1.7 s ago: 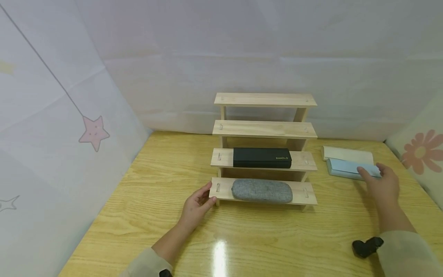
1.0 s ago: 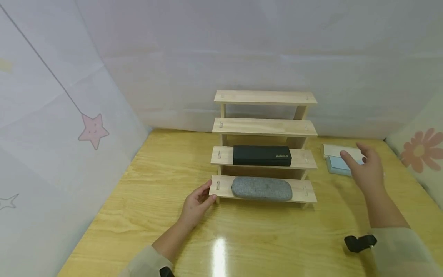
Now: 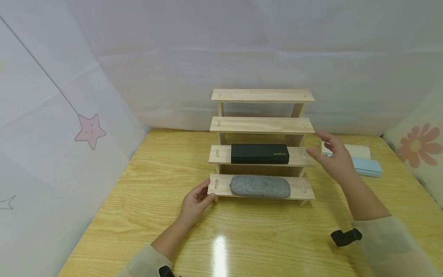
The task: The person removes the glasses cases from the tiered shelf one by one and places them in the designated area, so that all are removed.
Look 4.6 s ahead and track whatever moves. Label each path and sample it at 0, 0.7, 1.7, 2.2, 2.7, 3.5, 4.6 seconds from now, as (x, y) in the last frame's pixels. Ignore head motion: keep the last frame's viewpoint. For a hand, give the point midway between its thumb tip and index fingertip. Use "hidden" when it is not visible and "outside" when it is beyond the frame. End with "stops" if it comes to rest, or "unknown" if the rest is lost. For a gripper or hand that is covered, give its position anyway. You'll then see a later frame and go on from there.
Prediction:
black rectangular glasses case: (260, 154) (260, 154) (260, 154) (260, 154) (260, 154) (266, 152) (299, 149)
right hand: (307, 140) (287, 145) (264, 149) (258, 152) (257, 154) (265, 152) (298, 151)

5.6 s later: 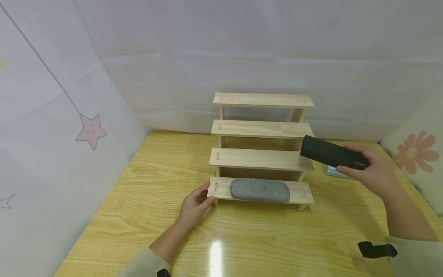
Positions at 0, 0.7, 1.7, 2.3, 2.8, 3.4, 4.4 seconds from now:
black rectangular glasses case: (334, 154) (355, 159) (358, 176) (354, 182) (352, 184) (351, 189) (351, 190)
right hand: (335, 157) (356, 160) (361, 179) (357, 184) (355, 188) (353, 191) (352, 194)

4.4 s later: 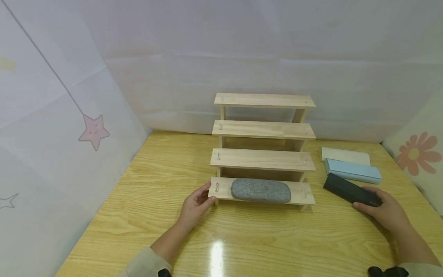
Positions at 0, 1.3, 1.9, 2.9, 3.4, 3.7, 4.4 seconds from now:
black rectangular glasses case: (352, 191) (358, 186) hidden (357, 181) stops
right hand: (353, 195) (375, 188) unknown

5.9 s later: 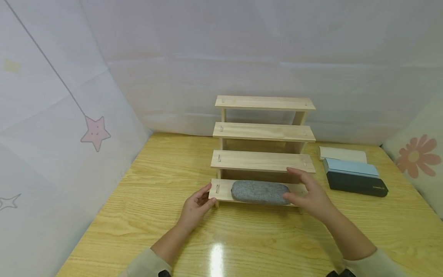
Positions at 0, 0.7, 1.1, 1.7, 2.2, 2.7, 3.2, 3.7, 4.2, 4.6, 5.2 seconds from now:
grey felt oval glasses case: (262, 192) (262, 192) (261, 192) (262, 192) (262, 191) (267, 188) (275, 184) (287, 180) (302, 176) (314, 174) (335, 174)
right hand: (279, 182) (264, 189) (258, 190) (256, 192) (257, 192) (263, 189) (271, 185) (284, 181) (300, 177) (312, 175) (334, 174)

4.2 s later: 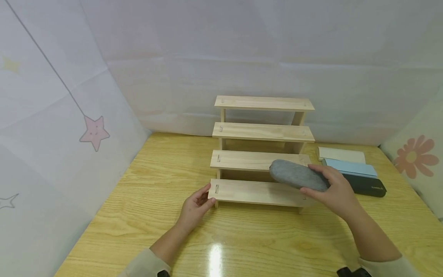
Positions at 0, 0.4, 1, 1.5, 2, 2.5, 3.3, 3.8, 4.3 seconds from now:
grey felt oval glasses case: (301, 176) (313, 174) (334, 174) (348, 178) (355, 185) (357, 192) (356, 200) (355, 203) (355, 203)
right hand: (299, 177) (311, 175) (333, 174) (348, 179) (355, 186) (357, 192) (356, 200) (355, 203) (355, 204)

